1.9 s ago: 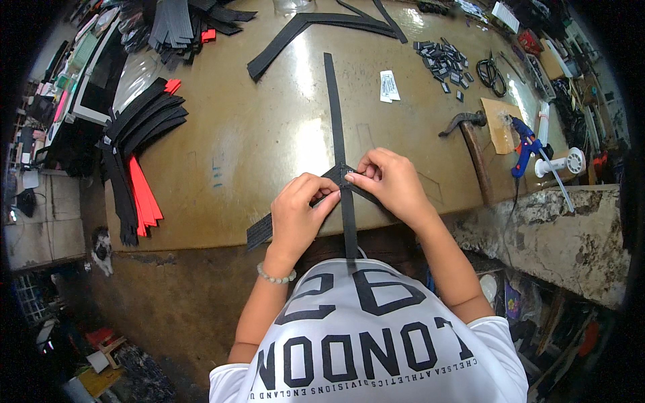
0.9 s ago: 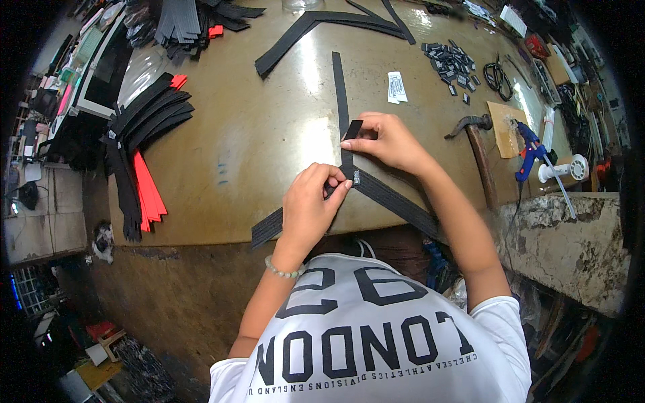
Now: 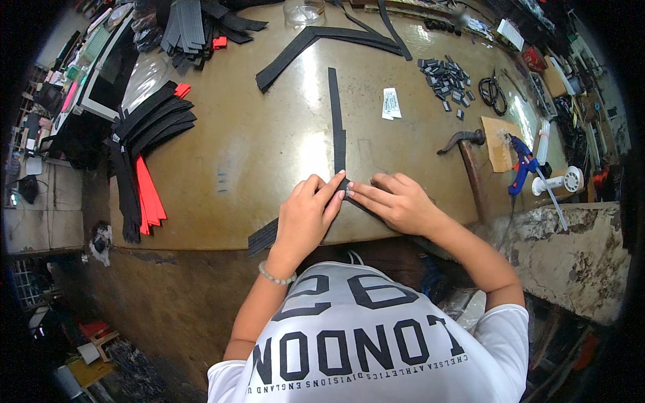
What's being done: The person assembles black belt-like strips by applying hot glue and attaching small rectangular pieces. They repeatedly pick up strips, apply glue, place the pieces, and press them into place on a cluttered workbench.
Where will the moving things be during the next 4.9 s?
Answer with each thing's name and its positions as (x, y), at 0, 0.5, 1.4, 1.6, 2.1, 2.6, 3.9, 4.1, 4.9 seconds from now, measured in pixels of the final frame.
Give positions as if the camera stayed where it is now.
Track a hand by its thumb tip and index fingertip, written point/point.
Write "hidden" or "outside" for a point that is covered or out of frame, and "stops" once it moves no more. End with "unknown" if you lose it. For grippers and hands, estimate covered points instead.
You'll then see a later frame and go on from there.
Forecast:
black Y-shaped strap assembly: (341, 184) (341, 184) (343, 187) (342, 187) (344, 190) (344, 190) (334, 179) (330, 167) (341, 188)
wooden-handled hammer: (471, 168) (471, 168) (402, 196) (392, 191) (447, 158) (453, 156) stops
left hand: (341, 197)/(342, 176) (340, 197)/(342, 175) (311, 198)/(315, 184) (308, 197)/(312, 184) (326, 227)/(333, 211) outside (322, 206)/(315, 193) (315, 190)/(308, 185) (332, 193)/(327, 189)
right hand: (374, 205)/(354, 192) (374, 205)/(356, 192) (393, 197)/(398, 184) (377, 207)/(385, 184) (462, 174)/(467, 147) (336, 359)/(294, 343) (343, 245)/(328, 234) (346, 196)/(325, 193) (341, 192)/(345, 197)

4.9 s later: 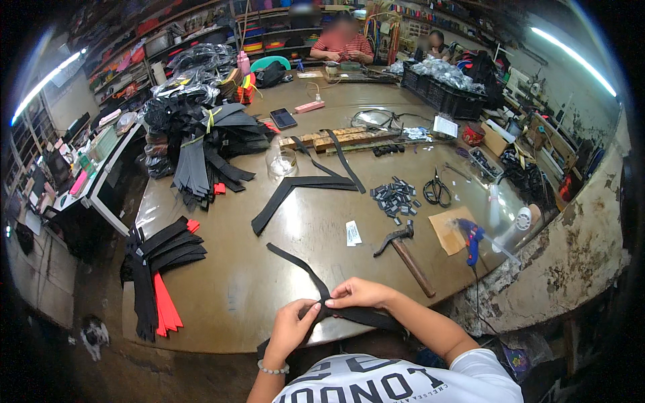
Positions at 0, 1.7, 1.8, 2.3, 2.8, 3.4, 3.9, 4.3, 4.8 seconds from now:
black Y-shaped strap assembly: (326, 303) (323, 287) stops
blue hot glue gun: (472, 235) (472, 235) (475, 233) (361, 269) (357, 274) (473, 230) stops
small stack of white labels: (353, 234) (353, 234) (353, 234) (353, 234) (353, 234) (353, 234) (349, 226) (336, 261) (321, 294)
left hand: (317, 307)/(314, 305) (317, 300)/(322, 290) (316, 301)/(319, 291) (320, 301)/(321, 292) (321, 300)/(321, 292) (319, 302)/(320, 293) (317, 300)/(318, 292) (313, 284)/(319, 274) (316, 281)/(328, 275)
right hand: (325, 306)/(330, 310) (472, 249)/(486, 251) (472, 239)/(486, 234) (357, 280)/(361, 260) (357, 283)/(363, 266) (469, 229)/(477, 236) (347, 232)/(355, 232) (344, 260)/(337, 265) (331, 290)/(325, 291)

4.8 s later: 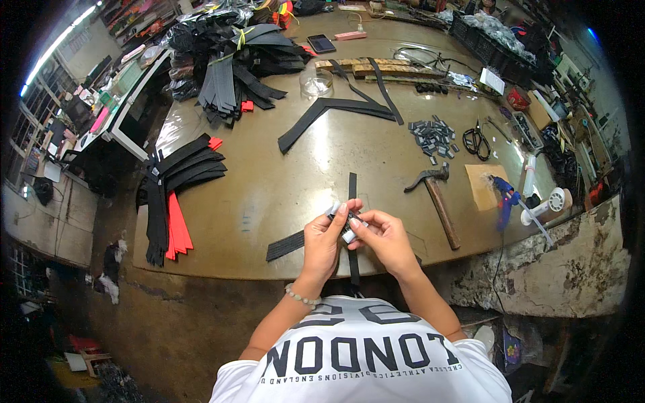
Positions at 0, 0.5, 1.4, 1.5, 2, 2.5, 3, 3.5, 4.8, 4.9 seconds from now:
small stack of white labels: (344, 222) (339, 216) (349, 264) (350, 264) (340, 247) (334, 244) (331, 249) (327, 229) (334, 225) (337, 224)
single printed label: hidden (357, 210) (375, 247) (426, 205) (360, 227) (361, 236) (356, 245) (348, 222) (348, 216) (349, 216)
left hand: (340, 207)/(354, 203) (340, 207)/(351, 208) (352, 260)/(359, 261) (348, 260)/(357, 260) (355, 244)/(359, 233) (350, 241)/(351, 235) (352, 244)/(352, 241) (344, 226)/(338, 225) (345, 223)/(343, 218) (348, 222)/(344, 216)
right hand: (355, 219)/(348, 220) (367, 209)/(361, 210) (397, 238)/(392, 234) (445, 205)/(442, 202) (374, 240)/(376, 232) (368, 238)/(366, 224) (363, 246)/(358, 241) (354, 223)/(358, 224) (356, 209)/(355, 202) (357, 210)/(356, 204)

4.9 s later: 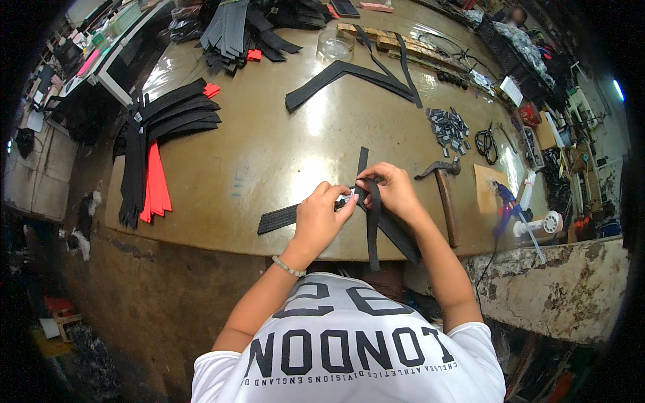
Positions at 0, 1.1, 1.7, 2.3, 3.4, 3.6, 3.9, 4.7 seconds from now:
black Y-shaped strap assembly: (361, 195) (358, 195) (361, 130) (143, 128) stops
wooden-handled hammer: (445, 196) (403, 204) (465, 212) stops
small stack of white labels: (341, 200) (328, 203) (335, 127) hidden (324, 193) (322, 212) (334, 247) (337, 256)
single printed label: (353, 193) (349, 194) (353, 132) (147, 128) stops
narrow black strip: (407, 72) (407, 72) (407, 72) (407, 72) (357, 142) (360, 159) (355, 185) (352, 171)
left hand: (350, 200)/(347, 193) (332, 206)/(331, 196) (321, 134)/(329, 126) (132, 136)/(128, 134) (349, 191)/(346, 196) (346, 213)/(341, 216) (339, 248)/(331, 241) (351, 263)/(346, 247)
right hand: (360, 188)/(360, 181) (391, 204)/(394, 203) (462, 202)/(471, 202) (451, 209)/(463, 205) (355, 208)/(353, 212) (351, 204)/(346, 216) (367, 128)/(371, 132) (506, 222)/(509, 231)

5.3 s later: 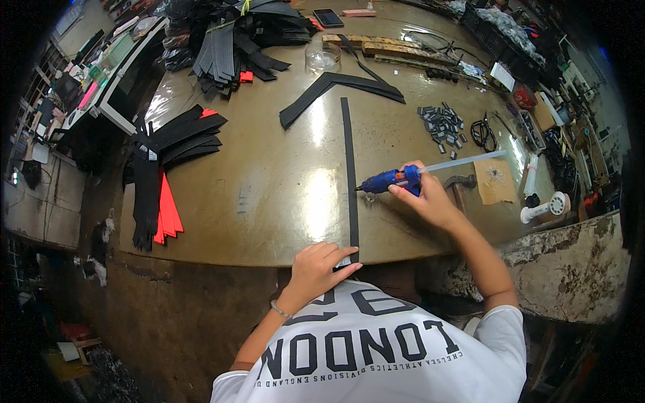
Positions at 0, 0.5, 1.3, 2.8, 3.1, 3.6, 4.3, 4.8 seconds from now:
blue hot glue gun: (396, 181) (390, 174) (510, 185) (510, 185) (510, 185) (510, 185) (429, 163) (390, 168)
small stack of white labels: (344, 262) (344, 262) (345, 268) (343, 263) (343, 264) (338, 243) (330, 212) (331, 211)
black V-shaped ribbed strap: (330, 78) (330, 78) (330, 78) (353, 185) stops
left hand: (358, 266)/(353, 251) (357, 268)/(354, 251) (360, 272)/(356, 255) (358, 266)/(355, 251) (357, 267)/(353, 252) (339, 203)/(339, 193) stops
right hand: (391, 189)/(401, 172) (386, 182)/(395, 168) (471, 168)/(473, 188) (358, 189)/(360, 179) (357, 192)/(358, 182) (375, 191)/(384, 177) (429, 176)/(431, 163) (384, 178)/(399, 159)

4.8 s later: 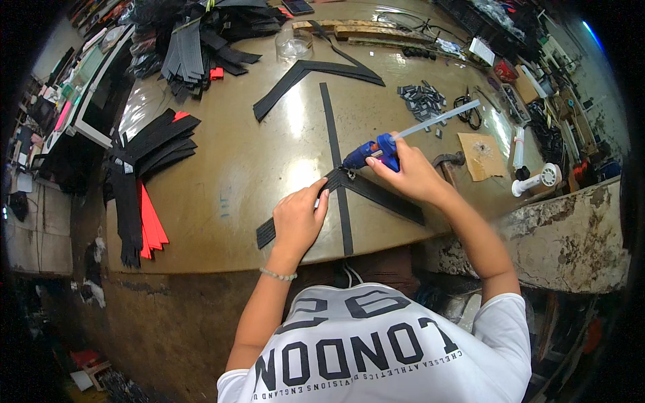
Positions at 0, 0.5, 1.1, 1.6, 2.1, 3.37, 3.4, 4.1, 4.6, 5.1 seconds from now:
blue hot glue gun: (375, 152) (387, 191) (498, 162) stops
small stack of white labels: (317, 203) (317, 203) (313, 207) (311, 234) (278, 228) (316, 210) (317, 210) (327, 214) stops
narrow black strip: (338, 167) (338, 167) (338, 167) (341, 189) (339, 191) (339, 191) (339, 191) (344, 193) (344, 180) (343, 178)
black V-shaped ribbed strap: (340, 176) (340, 176) (336, 180) (341, 201) (340, 201) (340, 201) (340, 201) (345, 201) stops
small black rectangular tag: hidden hidden hidden (368, 182) (312, 248) (337, 206) (337, 206) (340, 205) hidden hidden
small black rectangular tag: hidden hidden hidden (366, 172) (413, 158) (423, 126) stops
left hand: (326, 193)/(323, 182) (326, 193)/(323, 182) (325, 196)/(323, 184) (329, 222)/(325, 212) (296, 219)/(290, 213) (331, 206)/(317, 203) (331, 205)/(317, 202) (339, 210)/(335, 198) (335, 212)/(336, 200) (343, 207)/(336, 196)
right hand: (369, 163)/(383, 142) (389, 192)/(394, 179) (450, 139)/(453, 138) (377, 187)/(380, 184) (414, 165)/(416, 157) (360, 209)/(361, 208) (360, 210)/(361, 208) (350, 260)/(344, 245) (345, 193)/(347, 188) (343, 189)/(349, 186)

